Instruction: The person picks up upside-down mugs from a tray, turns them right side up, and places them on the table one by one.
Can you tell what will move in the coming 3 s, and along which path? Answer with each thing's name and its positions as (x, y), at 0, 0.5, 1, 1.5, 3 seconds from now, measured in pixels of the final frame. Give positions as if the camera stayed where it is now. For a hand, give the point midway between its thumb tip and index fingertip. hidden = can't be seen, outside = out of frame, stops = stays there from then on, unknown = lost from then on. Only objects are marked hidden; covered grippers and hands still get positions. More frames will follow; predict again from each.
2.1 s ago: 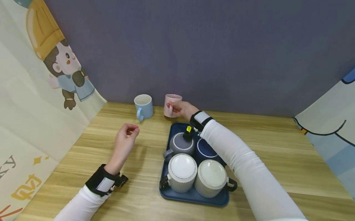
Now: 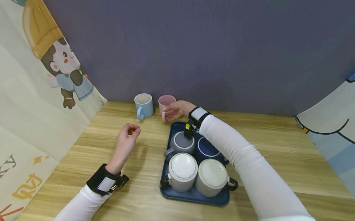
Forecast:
left hand: (139, 128) (141, 127) (141, 127) (142, 126) (149, 121)
right hand: (164, 112) (162, 110) (164, 111) (167, 107) (196, 113)

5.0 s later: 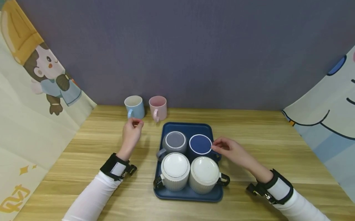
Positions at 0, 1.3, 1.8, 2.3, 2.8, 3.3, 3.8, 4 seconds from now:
dark blue mug: (201, 147) (200, 147) (201, 147) (200, 146) (201, 142) (202, 132) (202, 126) (200, 126)
left hand: (142, 122) (135, 122) (129, 122) (128, 122) (131, 120) (137, 116) (141, 115) (142, 115)
right hand: (214, 148) (215, 154) (215, 152) (215, 150) (217, 144) (220, 135) (220, 128) (218, 128)

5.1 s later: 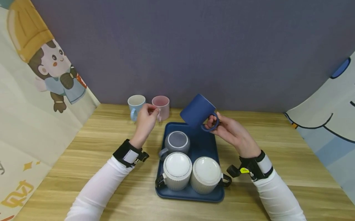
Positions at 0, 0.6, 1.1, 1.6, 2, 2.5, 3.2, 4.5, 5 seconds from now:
dark blue mug: (198, 112) (196, 105) (190, 102) (186, 100) (184, 99) (181, 99) (180, 99) (174, 99) (177, 93)
left hand: (158, 109) (166, 110) (180, 117) (185, 118) (184, 116) (181, 111) (176, 108) (172, 102) (175, 100)
right hand: (216, 113) (211, 108) (205, 104) (201, 102) (198, 102) (193, 103) (190, 109) (181, 115) (187, 109)

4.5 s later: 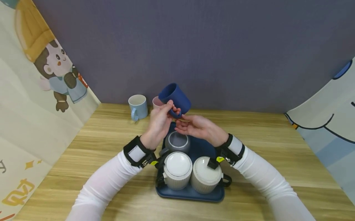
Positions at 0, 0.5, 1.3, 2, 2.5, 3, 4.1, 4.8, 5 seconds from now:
dark blue mug: (175, 99) (178, 94) (178, 91) (178, 96) (178, 101) (179, 102) (182, 106) (181, 106) hidden
left hand: (173, 103) (176, 100) (176, 96) (175, 99) (176, 104) (177, 106) (182, 109) (181, 110) unknown
right hand: (182, 115) (188, 110) (214, 107) (230, 118) (236, 126) (242, 127) (257, 130) (261, 131) unknown

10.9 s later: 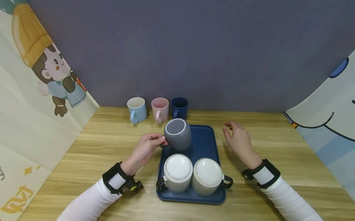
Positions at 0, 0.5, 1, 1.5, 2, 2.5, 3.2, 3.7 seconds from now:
gray mug: (178, 134) (179, 126) (180, 118) (180, 110) (182, 104) (184, 101) (189, 99) (191, 99)
left hand: (166, 139) (167, 132) (168, 125) (168, 118) (171, 111) (174, 108) (180, 108) (182, 107)
right hand: (227, 126) (224, 125) (220, 122) (217, 120) (211, 118) (206, 118) (199, 118) (196, 113)

